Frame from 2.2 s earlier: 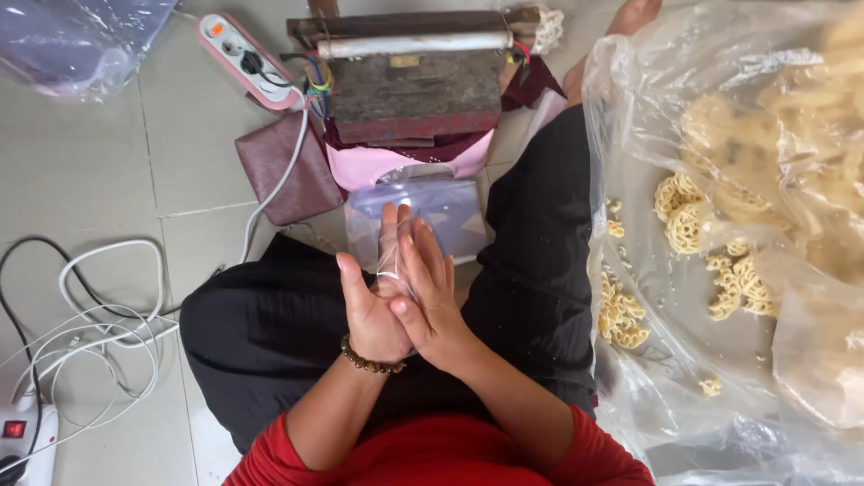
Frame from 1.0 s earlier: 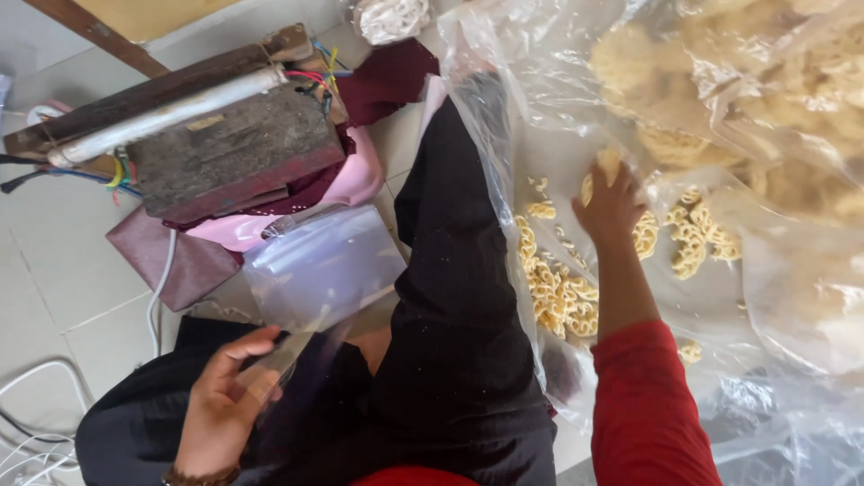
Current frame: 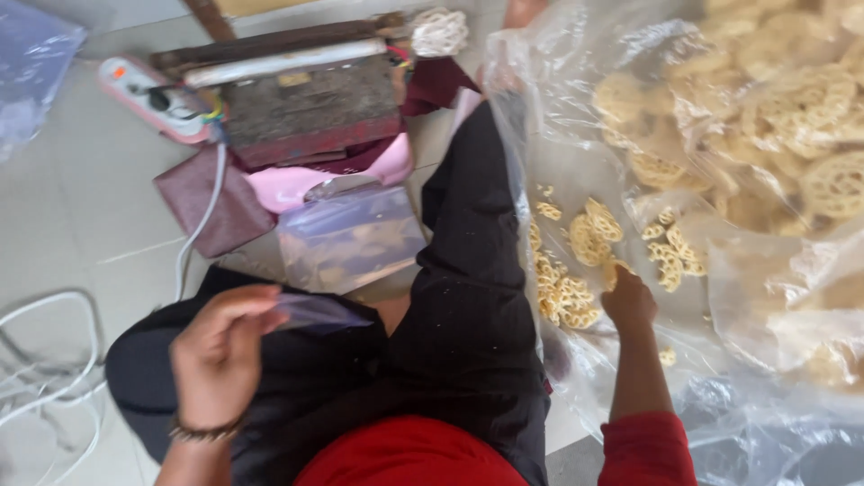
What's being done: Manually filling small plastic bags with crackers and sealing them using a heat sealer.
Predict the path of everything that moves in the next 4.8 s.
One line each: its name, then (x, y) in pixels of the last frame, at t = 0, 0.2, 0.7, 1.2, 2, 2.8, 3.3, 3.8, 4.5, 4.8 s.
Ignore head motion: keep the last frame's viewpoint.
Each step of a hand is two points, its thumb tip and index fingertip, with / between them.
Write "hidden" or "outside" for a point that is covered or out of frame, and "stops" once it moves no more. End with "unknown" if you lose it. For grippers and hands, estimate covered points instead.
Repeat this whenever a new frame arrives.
small clear plastic bag: (317, 315) (337, 308) (345, 312) (377, 307) (397, 306) (418, 371) (382, 357) (334, 353) (325, 340) (318, 280)
round lattice cracker: (616, 274) (612, 268) (620, 255) (377, 316) (407, 333) (409, 397) (377, 388) (326, 378) (315, 352) (311, 286)
round lattice cracker: (597, 227) (597, 227) (597, 227) (597, 227) (589, 226) (417, 358) (385, 358) (346, 350) (337, 333) (333, 273)
left hand: (249, 308)/(269, 310) (306, 309)/(320, 288) (310, 325)/(318, 290) (351, 329)/(358, 286) (388, 353)/(391, 314) (415, 387)/(423, 341) (372, 348)/(384, 327) (278, 353)/(296, 336) (260, 335)/(275, 324) (265, 273)/(270, 264)
right hand: (615, 296)/(617, 265) (604, 275)/(621, 256) (623, 274)/(639, 264) (387, 344)/(388, 291) (604, 226)/(607, 214) (423, 351)/(407, 351) (431, 329)/(426, 307) (414, 320)/(404, 320) (401, 319)/(394, 322) (376, 270)/(365, 264)

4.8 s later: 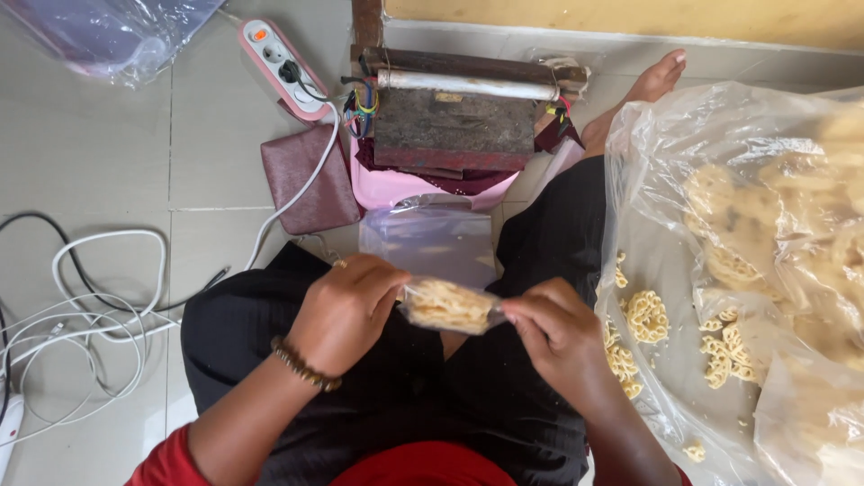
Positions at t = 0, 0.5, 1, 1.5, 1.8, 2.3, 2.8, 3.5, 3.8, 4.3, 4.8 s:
small clear plastic bag: (450, 306) (465, 156) (460, 152) (447, 263) (390, 325) (308, 385) hidden hidden hidden hidden hidden
small clear plastic bag: hidden hidden hidden hidden hidden hidden hidden (411, 261) (425, 282) (427, 317) (465, 344)
round lattice cracker: (445, 312) (464, 183) (459, 178) (441, 267) (385, 342) (320, 405) hidden hidden hidden hidden hidden
round lattice cracker: (451, 298) (455, 140) (451, 133) (413, 223) (373, 320) (285, 393) hidden hidden hidden hidden hidden
round lattice cracker: hidden hidden hidden hidden hidden hidden hidden (728, 258) (699, 255) (726, 324) (698, 320)
left hand: (396, 284)/(405, 277) (424, 102)/(424, 106) (416, 91)/(416, 96) (436, 241)/(445, 237) (310, 307)/(309, 307) (213, 378)/(202, 332) (417, 293)/(410, 267) (397, 258)/(401, 224) (432, 260)/(414, 238) (411, 285)/(413, 254) (434, 303)/(454, 306)
right hand: (510, 313)/(504, 305) (524, 108)/(522, 112) (522, 100)/(521, 104) (447, 241)/(433, 223) (536, 281)/(518, 283) (340, 395)/(319, 349) (573, 268)/(575, 256) (762, 261)/(784, 264) (675, 279)/(699, 253) (723, 336)/(723, 333) (691, 342)/(674, 324)

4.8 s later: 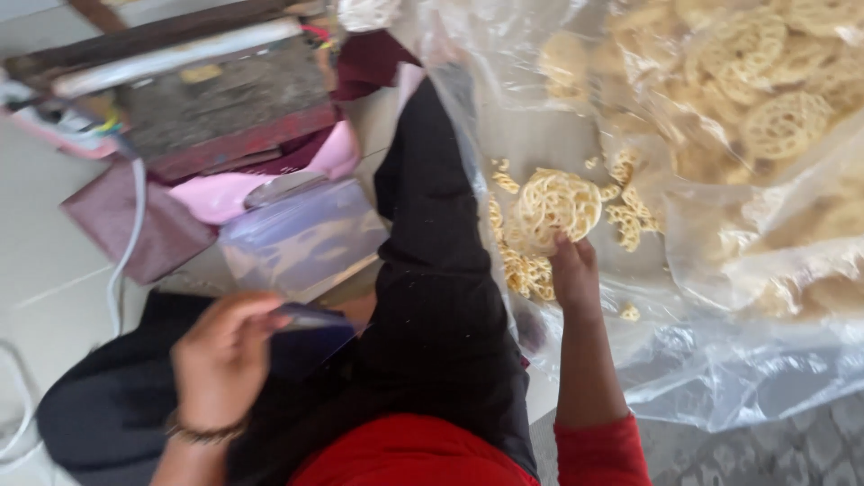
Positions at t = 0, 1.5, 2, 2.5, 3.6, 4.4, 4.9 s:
small clear plastic bag: (308, 337) (248, 347) (259, 345) (294, 413) (292, 394) (278, 372) (269, 243)
round lattice cracker: (560, 207) (234, 334) (257, 336) (275, 447) (292, 423) (274, 383) (273, 252)
round lattice cracker: (543, 223) (318, 353) (288, 329) (319, 334) (300, 406) (276, 370) (274, 241)
left hand: (255, 312)/(276, 306) (209, 357)/(214, 308) (237, 353)/(234, 301) (289, 441)/(281, 317) (209, 436)/(270, 352) (198, 357)/(211, 356) (198, 245)/(213, 244)
right hand: (558, 231)/(545, 218) (296, 371)/(308, 313) (294, 334)/(291, 317) (345, 312)/(322, 277) (374, 326)/(371, 335) (378, 322)/(352, 333) (326, 203)/(327, 207)

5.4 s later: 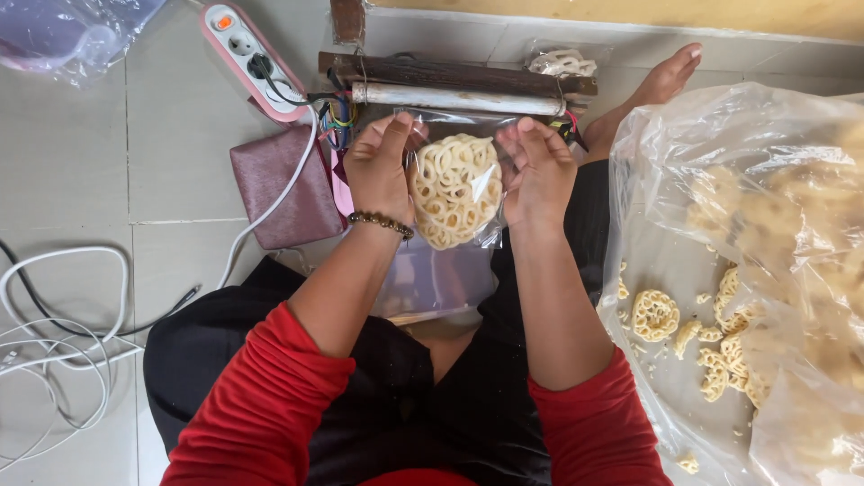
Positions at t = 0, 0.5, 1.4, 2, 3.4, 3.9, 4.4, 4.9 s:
small clear plastic bag: (456, 178) (451, 177) (344, 376) hidden hidden hidden hidden hidden
small clear plastic bag: hidden hidden hidden hidden (425, 311) (428, 349) (413, 338) (376, 340)
round lattice cracker: (454, 205) (450, 202) (347, 402) hidden hidden hidden hidden hidden
round lattice cracker: (458, 175) (454, 172) (353, 383) hidden hidden hidden hidden hidden
pair of round lattice crackers: hidden hidden hidden hidden (727, 301) (684, 316) (680, 304) (658, 300)
left hand: (406, 116)/(409, 123) (396, 107)/(400, 115) (255, 384)/(264, 326) (277, 345)/(281, 317) (431, 291)/(414, 266) (400, 306)/(415, 297) (393, 328)/(392, 305) (394, 345)/(412, 333)
right hand: (526, 120)/(525, 123) (521, 118)/(523, 120) (379, 445)/(400, 340) (331, 300)/(330, 219) (734, 295)/(762, 302) (664, 332)/(689, 311) (684, 317)/(690, 307) (672, 305)/(672, 310)

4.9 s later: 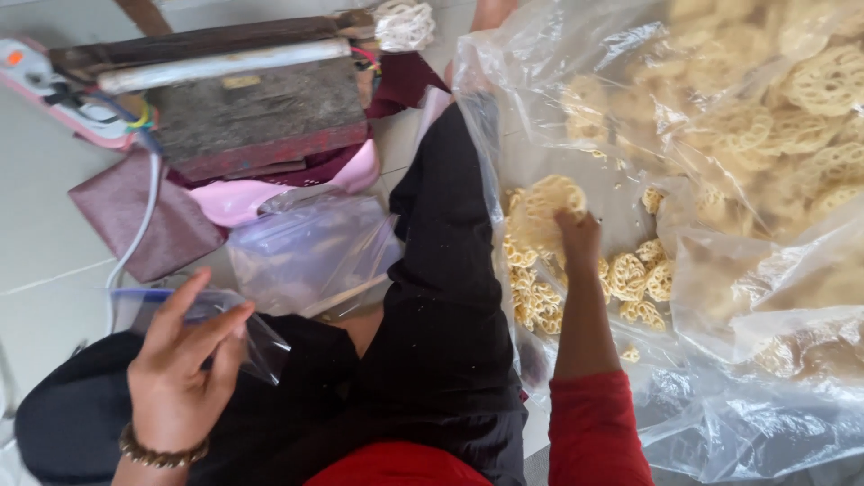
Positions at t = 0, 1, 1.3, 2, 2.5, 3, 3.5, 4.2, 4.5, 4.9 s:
small clear plastic bag: (203, 324) (268, 370) (264, 368) (282, 373) (287, 380) (297, 404) (313, 454) (298, 435) (274, 453) (278, 436)
pair of round lattice crackers: (547, 212) (327, 372) (314, 382) (327, 383) (294, 380) (315, 393) (311, 460) (293, 455) (268, 473) (272, 461)
left hand: (233, 324)/(242, 306) (226, 352)/(240, 336) (233, 346)/(241, 343) (262, 379)/(270, 336) (272, 392)/(285, 335) (282, 447)/(262, 323) (321, 482)/(335, 400) outside/(272, 390) (161, 464)/(262, 393) (247, 419)/(245, 418)
right hand: (558, 213)/(562, 218) (361, 386)/(350, 352) (346, 406)/(358, 377) (359, 393)/(354, 362) (334, 382)/(304, 372) (366, 353)/(374, 300) (372, 441)/(332, 404) (383, 362)/(370, 365) (382, 384)/(373, 381) (384, 391)/(373, 382)

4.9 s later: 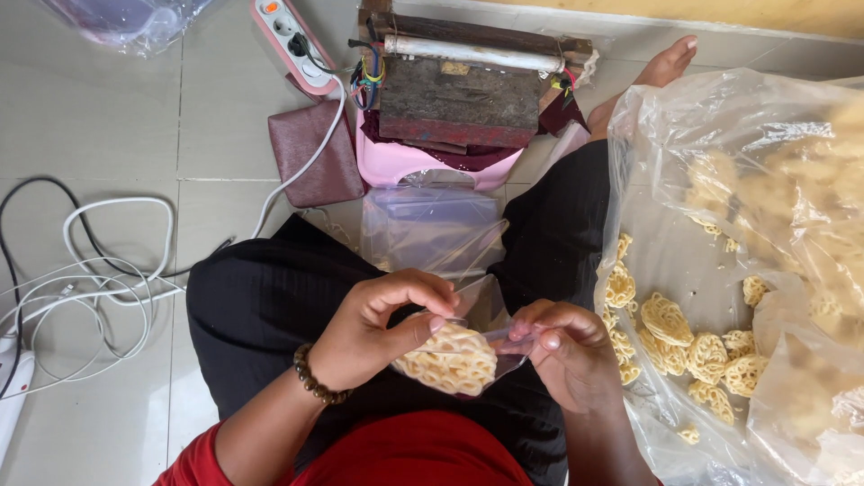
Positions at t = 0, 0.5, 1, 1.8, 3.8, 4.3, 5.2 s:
small clear plastic bag: (456, 340) (467, 309) (459, 264) (471, 132) hidden hidden hidden
pair of round lattice crackers: (447, 358) (458, 309) (460, 264) (470, 145) hidden hidden hidden
left hand: (440, 318)/(450, 313) (409, 284)/(403, 282) (400, 252)/(406, 254) (422, 67)/(425, 68) unknown
right hand: (546, 338)/(538, 328) (538, 311)/(546, 313) (515, 276)/(511, 270) (532, 76)/(531, 80) (302, 165)/(313, 96) (616, 311)/(625, 285) (429, 228)/(423, 214)

